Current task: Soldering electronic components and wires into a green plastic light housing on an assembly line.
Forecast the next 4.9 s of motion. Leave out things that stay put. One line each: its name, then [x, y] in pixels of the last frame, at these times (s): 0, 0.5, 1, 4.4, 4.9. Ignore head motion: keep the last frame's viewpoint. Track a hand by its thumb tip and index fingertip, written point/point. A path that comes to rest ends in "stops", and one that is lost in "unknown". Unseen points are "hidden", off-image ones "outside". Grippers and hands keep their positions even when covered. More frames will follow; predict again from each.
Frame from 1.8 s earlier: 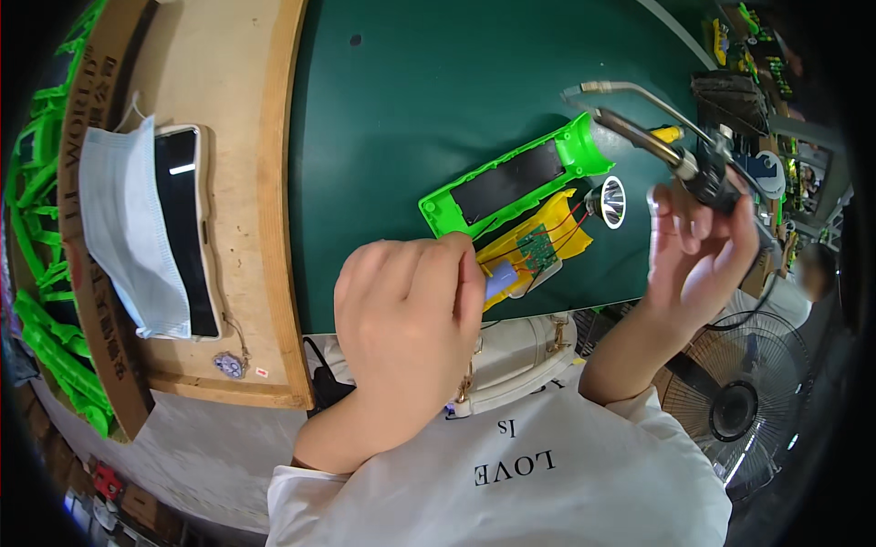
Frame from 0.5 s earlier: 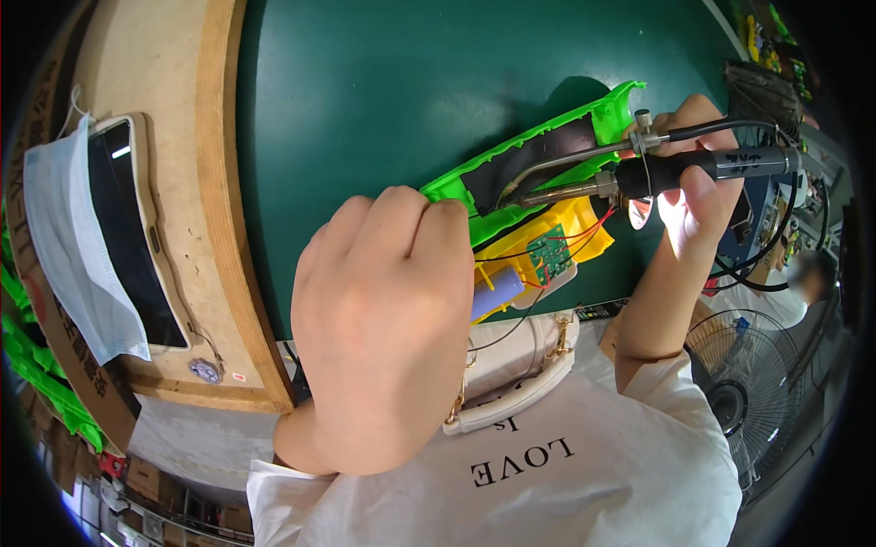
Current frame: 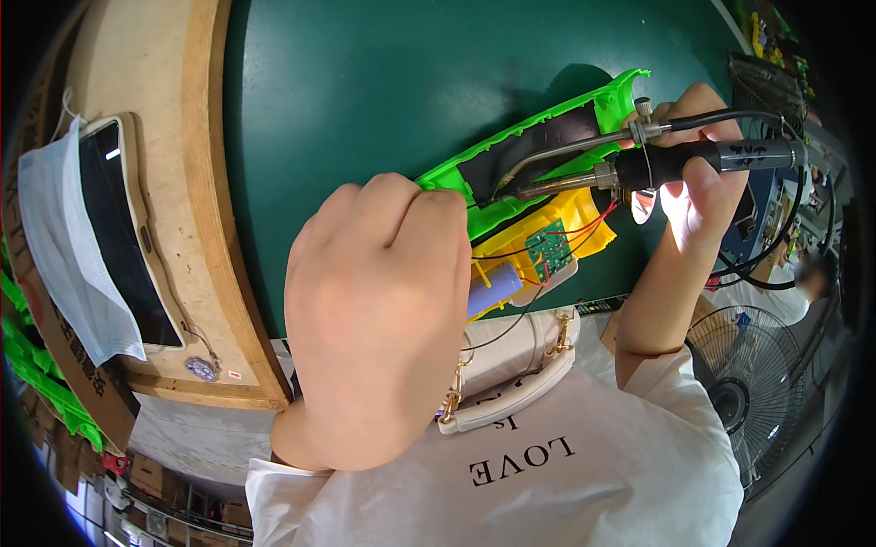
soldering iron with solder feed tube: [641, 168] [643, 164] [643, 162] [748, 137] [781, 135]
thin black wire: [498, 335] [500, 335] [499, 333] hidden [503, 238]
left hand: [427, 232]/[436, 219] [429, 231]/[435, 218] [422, 226]/[428, 219] [444, 234]/[452, 213] [626, 177]/[638, 175]
right hand: [685, 171]/[645, 134] [685, 167]/[652, 129] [698, 156]/[652, 116] [787, 176]/[757, 123] [796, 160]/[779, 143]

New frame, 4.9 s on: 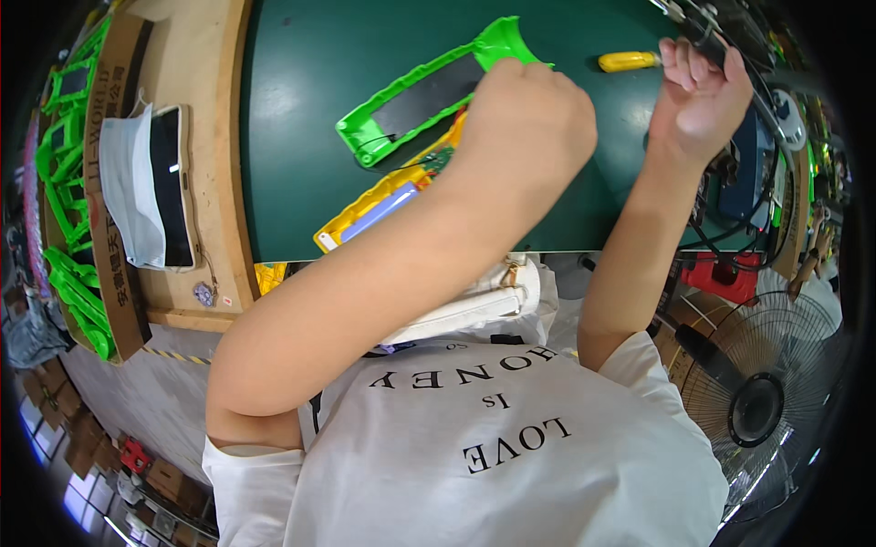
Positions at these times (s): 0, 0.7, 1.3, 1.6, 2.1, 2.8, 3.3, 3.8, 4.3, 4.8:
soldering iron with solder feed tube: [704, 36] [754, 104] [742, 89] [717, 62] [661, 40] [671, 45] [635, 54] [436, 102] [429, 114] [451, 128]
green plastic housing half with black panel: [430, 96] [430, 96] [430, 96] [429, 93] [396, 130] [392, 143] stops
thin black wire: [383, 139] [383, 139] [383, 139] [383, 139] [383, 139] [383, 139] [367, 211] [369, 194] stops
left hand: [545, 121]/[551, 113] [520, 121]/[527, 94] [382, 190]/[379, 137] [387, 87]/[387, 46] [357, 128]/[372, 97] [285, 161]/[270, 131] [333, 244]/[345, 199] [329, 218]/[335, 189] stops
right hand: [734, 56]/[704, 43] [699, 24]/[684, 37] [703, 30]/[687, 37] [692, 29]/[676, 29] [708, 55]/[667, 25] [720, 68]/[672, 24] [688, 64]/[640, 30] [476, 118]/[468, 75] [458, 120]/[464, 90] [492, 125]/[494, 95]

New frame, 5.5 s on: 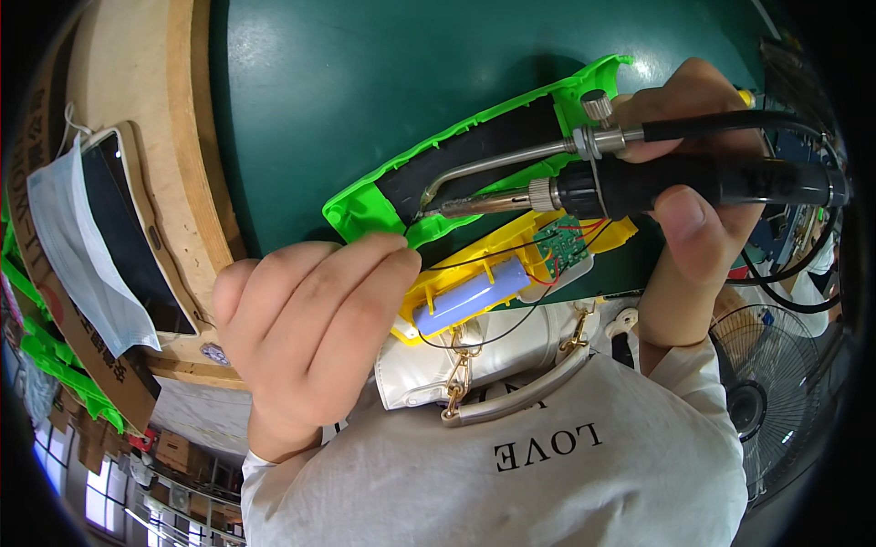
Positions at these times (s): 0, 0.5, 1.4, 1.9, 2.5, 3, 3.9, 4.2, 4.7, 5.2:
soldering iron with solder feed tube: [591, 189] [585, 186] hidden hidden [802, 125] [799, 120] [765, 342] [743, 300] [747, 286] [748, 266]
thin black wire: [441, 267] [437, 260] [436, 262] [448, 258] [430, 267] [425, 268] [417, 253] [410, 251] [404, 247] [406, 243]
left hand: [381, 268]/[383, 261] [377, 262]/[380, 261] [385, 277]/[392, 252] [372, 262]/[392, 259] [365, 273]/[379, 267] [363, 270]/[375, 265] [346, 259]/[357, 254] [341, 245]/[353, 243] [337, 236]/[346, 235] [336, 236]/[347, 236]

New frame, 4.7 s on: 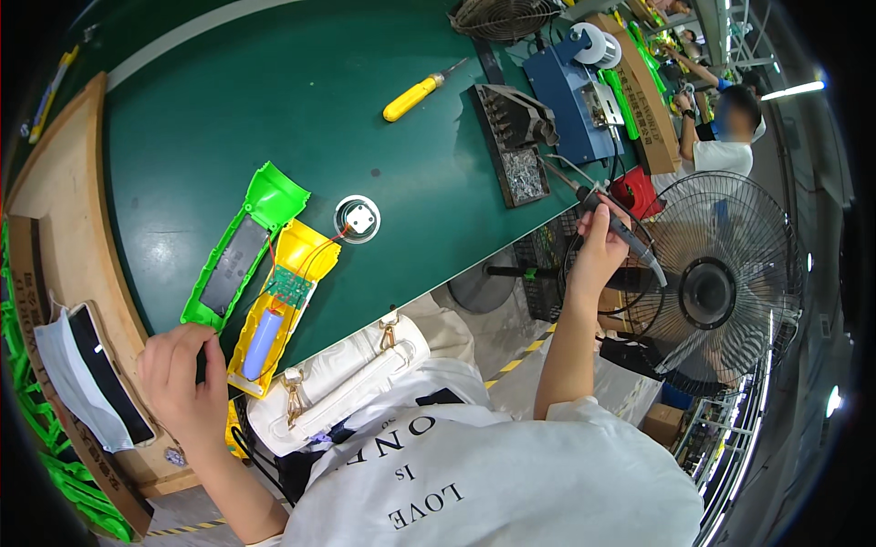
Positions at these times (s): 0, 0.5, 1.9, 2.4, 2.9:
soldering iron with solder feed tube: [593, 202] [579, 188] [576, 186] [600, 192] [584, 195]
right hand: [601, 205]/[597, 197] [586, 197]/[585, 188] [576, 196]/[582, 188] [606, 198]/[608, 190] [589, 205]/[595, 193]

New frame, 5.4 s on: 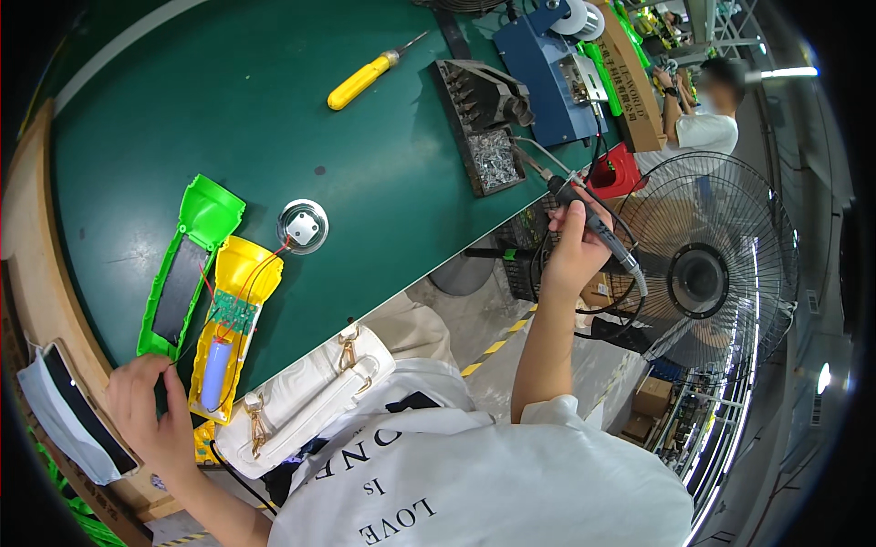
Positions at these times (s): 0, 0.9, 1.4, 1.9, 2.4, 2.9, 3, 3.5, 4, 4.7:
soldering iron with solder feed tube: [565, 193] [449, 179] [450, 214] [492, 228] [614, 203] [536, 168] [489, 157] [213, 253] [203, 281] [197, 285]
right hand: [571, 200]/[576, 188] [493, 177]/[465, 134] [495, 255]/[472, 182] [530, 283]/[519, 206] [630, 220]/[619, 195] [581, 178]/[546, 138] [547, 155]/[508, 115] [192, 234]/[235, 188] [225, 273]/[196, 227] [207, 294]/[204, 251]

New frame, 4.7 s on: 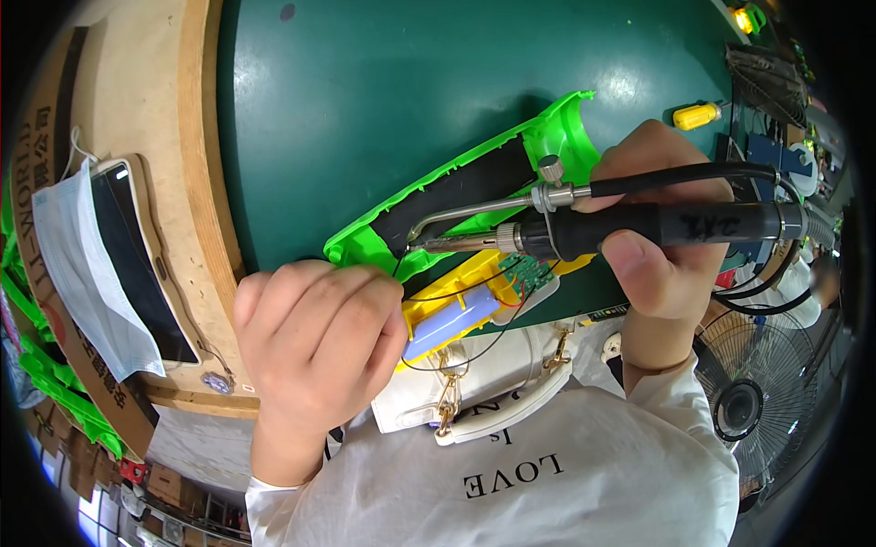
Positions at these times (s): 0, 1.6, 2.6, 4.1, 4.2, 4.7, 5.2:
soldering iron with solder feed tube: [554, 234] [559, 235] [559, 233] [656, 201] [706, 184] [761, 221] [771, 175]
left hand: [367, 298]/[381, 293] [367, 297]/[380, 289] [364, 294]/[378, 285] [358, 300]/[374, 286] [355, 304]/[372, 290] [501, 242]/[513, 234] [488, 225]/[500, 206]
right hand: [596, 272]/[583, 199] [623, 267]/[596, 193] [609, 257]/[584, 196] [763, 178]/[717, 124] [782, 177]/[744, 125] [793, 257]/[774, 198] [798, 240]/[780, 166]

